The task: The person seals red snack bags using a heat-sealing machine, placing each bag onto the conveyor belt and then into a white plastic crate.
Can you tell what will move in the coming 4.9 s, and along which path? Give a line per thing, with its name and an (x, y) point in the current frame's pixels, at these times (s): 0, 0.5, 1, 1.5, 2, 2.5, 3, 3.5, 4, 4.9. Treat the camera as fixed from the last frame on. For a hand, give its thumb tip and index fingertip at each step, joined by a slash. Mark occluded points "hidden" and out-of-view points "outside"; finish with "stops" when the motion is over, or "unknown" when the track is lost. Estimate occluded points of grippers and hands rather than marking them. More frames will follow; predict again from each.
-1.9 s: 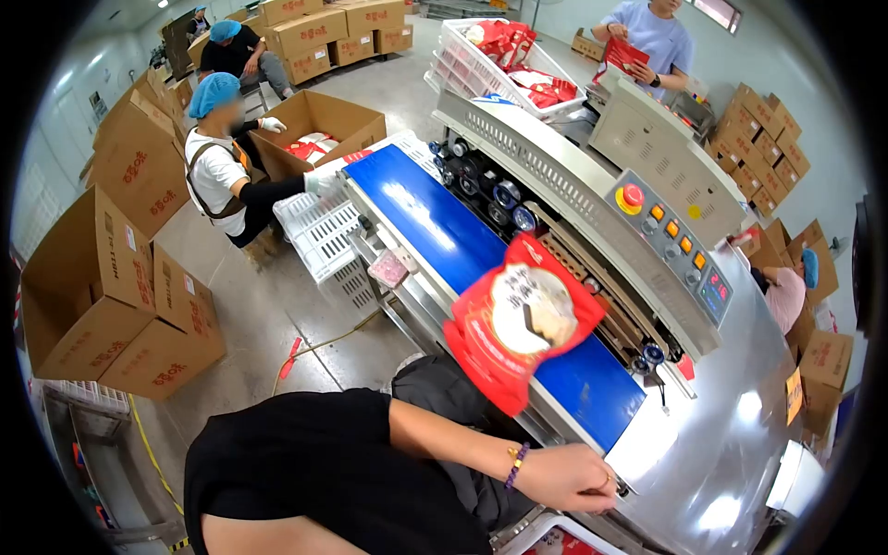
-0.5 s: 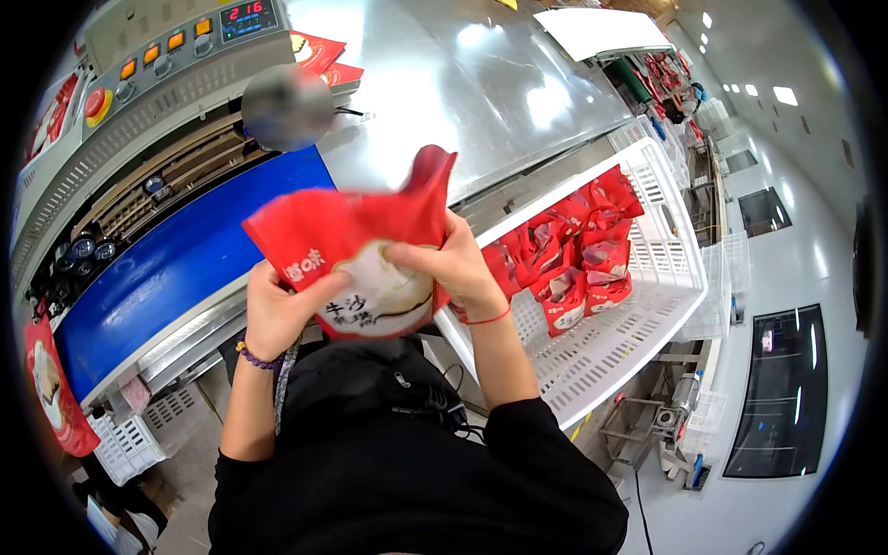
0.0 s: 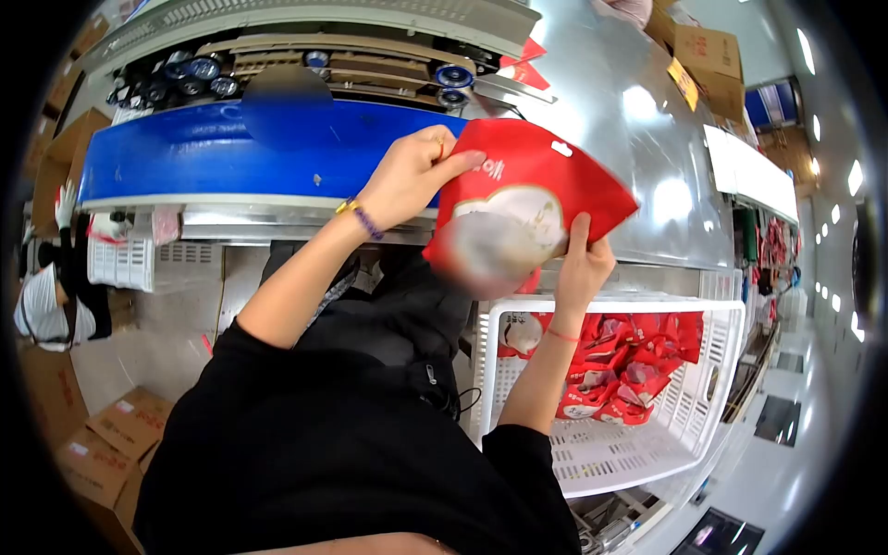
red snack bag: (516, 208) (516, 186) (420, 160) (115, 157) (115, 157) (115, 157) (115, 157) hidden hidden hidden
red snack bag: hidden hidden hidden (621, 398) (659, 423) (578, 351) (383, 240) (549, 231) (559, 204) (442, 159)
left hand: (478, 155)/(468, 155) (468, 104)/(460, 118) (317, 109)/(329, 122) (611, 531)/(606, 535) (548, 340)/(577, 333) (515, 320)/(532, 275) (416, 211)/(413, 168) (475, 157)/(475, 152) (480, 124)/(478, 135) (377, 82)/(379, 86)
right hand: (584, 214)/(569, 214) (578, 151)/(589, 156) (483, 105)/(496, 112) (615, 370)/(616, 381) (665, 421)/(656, 416) (529, 331)/(526, 336) (473, 228)/(490, 208) (575, 221)/(578, 220) (601, 189)/(595, 188) (531, 104)/(536, 112)

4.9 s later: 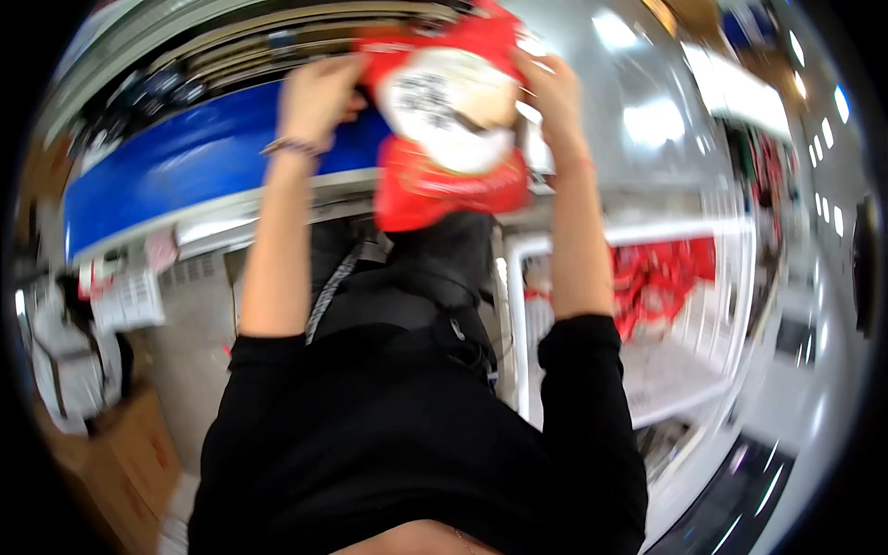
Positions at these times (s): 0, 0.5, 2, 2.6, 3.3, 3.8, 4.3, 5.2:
red snack bag: (447, 118) (401, 123) (401, 123) hidden hidden hidden hidden hidden
red snack bag: hidden (622, 312) (513, 198) (520, 126) (384, 136) stops
red snack bag: hidden hidden hidden hidden (561, 275) (549, 271) (619, 294) (547, 127)
left hand: (359, 56)/(360, 59) (518, 216)/(537, 215) (430, 133)/(442, 144) (454, 54)/(453, 70) (263, 90)/(291, 88) (504, 211)/(506, 221) (562, 309)/(584, 243) (479, 61)/(468, 88)
right hand: (516, 52)/(522, 58) (609, 308)/(620, 304) (586, 180)/(572, 168) (580, 82)/(593, 93) (582, 151)/(564, 152) (556, 277)/(561, 279) (652, 319)/(675, 282) (595, 105)/(601, 106)

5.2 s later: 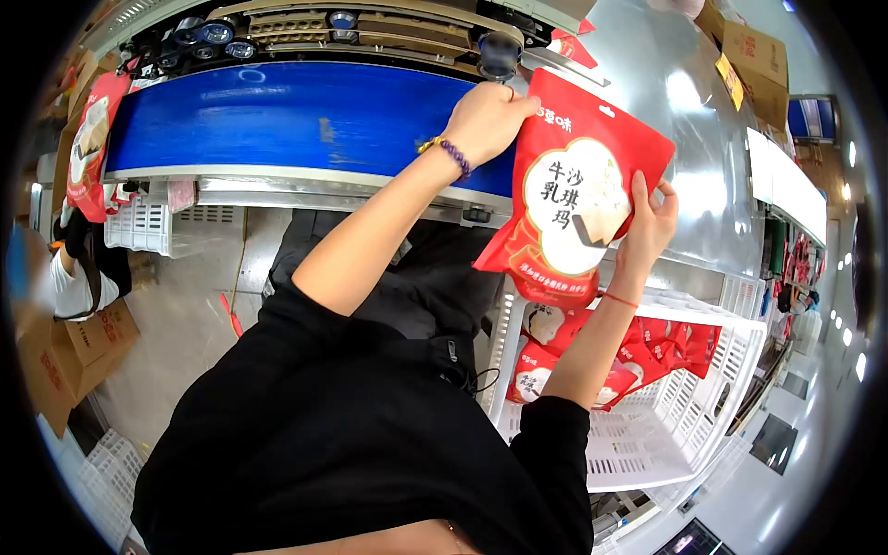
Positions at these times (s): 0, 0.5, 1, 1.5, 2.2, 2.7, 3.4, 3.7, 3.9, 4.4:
red snack bag: (576, 194) (476, 152) (103, 161) (103, 161) (103, 161) (103, 161) hidden hidden hidden hidden
red snack bag: hidden hidden (573, 330) (579, 340) (545, 338) (561, 203) (500, 159) (421, 155) (430, 171) (430, 171)
left hand: (534, 97)/(517, 120) (427, 41)/(416, 67) (491, 176)/(503, 185) (539, 266)/(546, 251) (555, 297)/(568, 277) (520, 149)/(506, 151) (441, 57)/(440, 73) (315, 54)/(324, 69) (363, 154)/(381, 169) (532, 295)/(527, 302)
right hand: (640, 172)/(646, 174) (573, 103)/(591, 117) (638, 326)/(634, 324) (602, 340)/(603, 351) (632, 391)/(653, 351) (627, 213)/(622, 204) (583, 111)/(598, 132) (533, 94)/(548, 108) (595, 194)/(590, 187) (567, 370)/(579, 359)

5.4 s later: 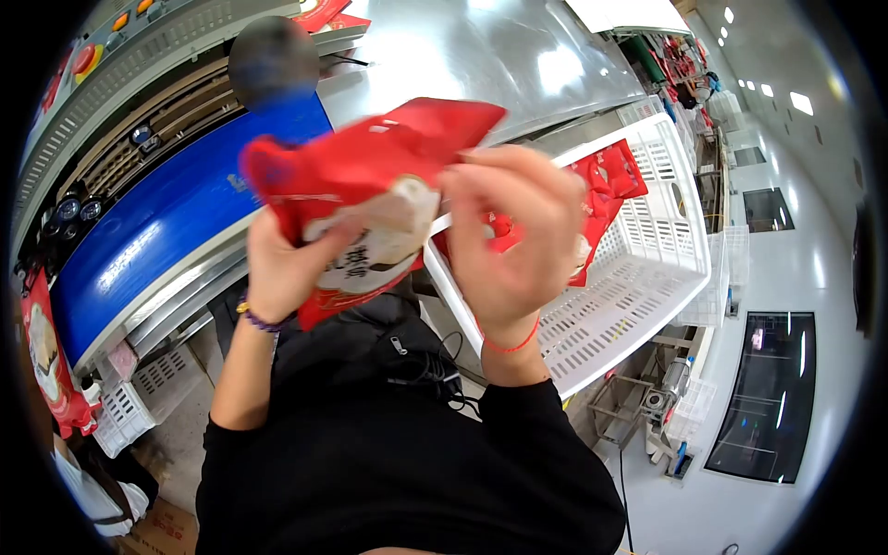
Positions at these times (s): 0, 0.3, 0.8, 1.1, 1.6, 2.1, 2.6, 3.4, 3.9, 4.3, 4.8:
red snack bag: (364, 208) (329, 204) (381, 125) (339, 127) (235, 191) (235, 191) (235, 191) (235, 191) hidden hidden hidden
red snack bag: hidden hidden hidden hidden hidden (515, 256) (517, 253) (382, 213) (409, 140) (367, 117) (275, 170)
left hand: (356, 220)/(348, 189) (277, 180)/(272, 166) (304, 80)/(306, 95) (247, 85)/(255, 102) (173, 227)/(183, 244) (77, 333)/(79, 315) (353, 289)/(356, 277) (297, 192)/(292, 168) (312, 89)/(312, 101) (259, 78)/(264, 92) (122, 176)/(125, 182)
right hand: (430, 182)/(470, 150) (380, 182)/(384, 152) (430, 57)/(432, 57) (375, 48)/(394, 48) (372, 119)/(365, 129) (496, 290)/(508, 278) (495, 289)/(499, 281) (372, 226)/(382, 190) (436, 79)/(433, 83) (373, 37)/(399, 46) (283, 88)/(299, 88)

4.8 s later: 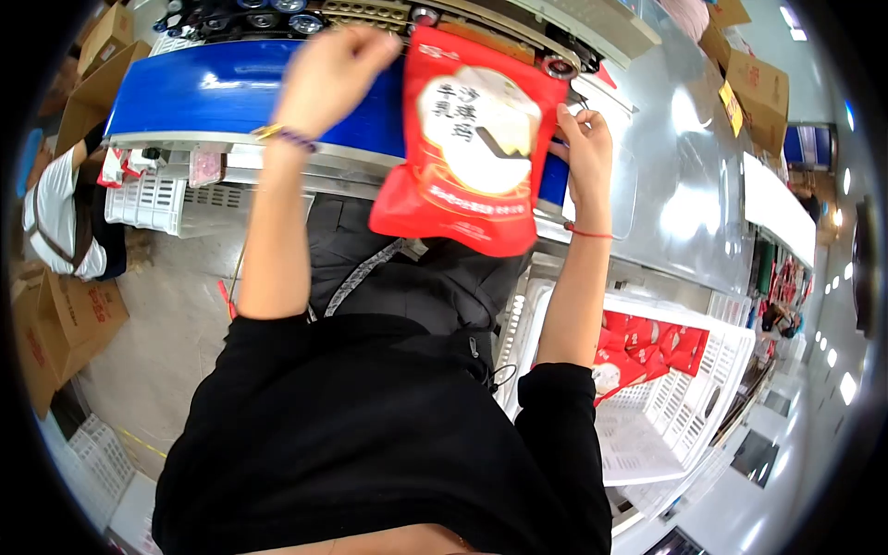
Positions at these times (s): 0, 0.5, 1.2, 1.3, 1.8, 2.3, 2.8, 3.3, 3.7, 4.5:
red snack bag: (469, 142) (296, 80) (296, 80) (296, 80) (296, 80) hidden hidden hidden hidden hidden
red snack bag: hidden (570, 356) (593, 365) (603, 364) (570, 273) (598, 210) (553, 158) (483, 146) stops
red snack bag: hidden hidden hidden hidden hidden hidden hidden hidden (538, 329) (595, 304)

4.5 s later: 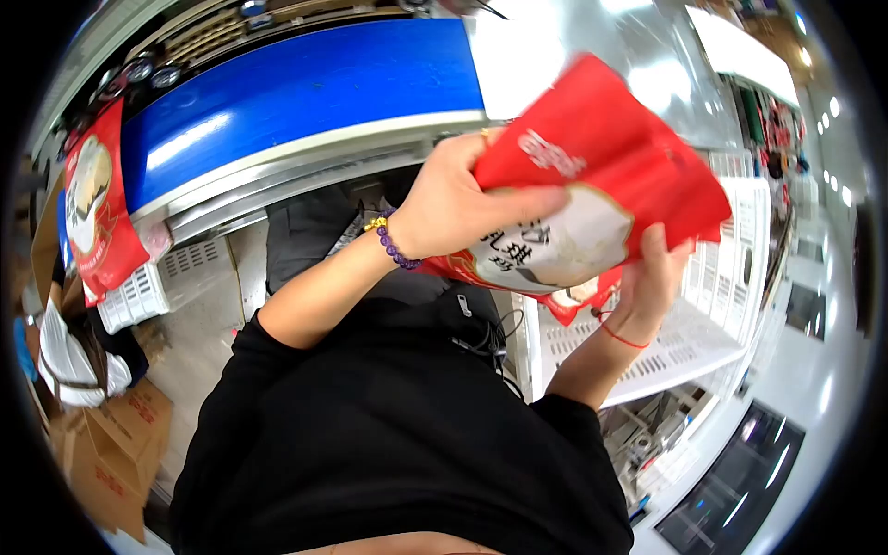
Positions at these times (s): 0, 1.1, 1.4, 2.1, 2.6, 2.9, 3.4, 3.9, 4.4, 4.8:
red snack bag: (576, 201) (477, 79) (409, 88) (92, 202) (92, 202) (92, 202) (92, 202) hidden hidden hidden
red snack bag: hidden hidden hidden (627, 262) (644, 297) (640, 254) (465, 115) (494, 63) (363, 75) (319, 81)
left hand: (555, 208)/(554, 170) outside/(374, 14) (233, 47)/(250, 58) (546, 154)/(544, 169) (548, 186)/(551, 196) (576, 253)/(593, 159) (462, 82)/(458, 92) outside/(431, 18) (267, 28)/(276, 54) (271, 45)/(304, 55)
right hand: (640, 211)/(652, 181) (535, 13)/(556, 23) (461, 4)/(484, 12) (608, 273)/(612, 273) (667, 302)/(676, 305) (690, 275)/(701, 268) (597, 118)/(598, 99) (559, 18)/(572, 24) outside/(475, 0) (621, 203)/(606, 202)

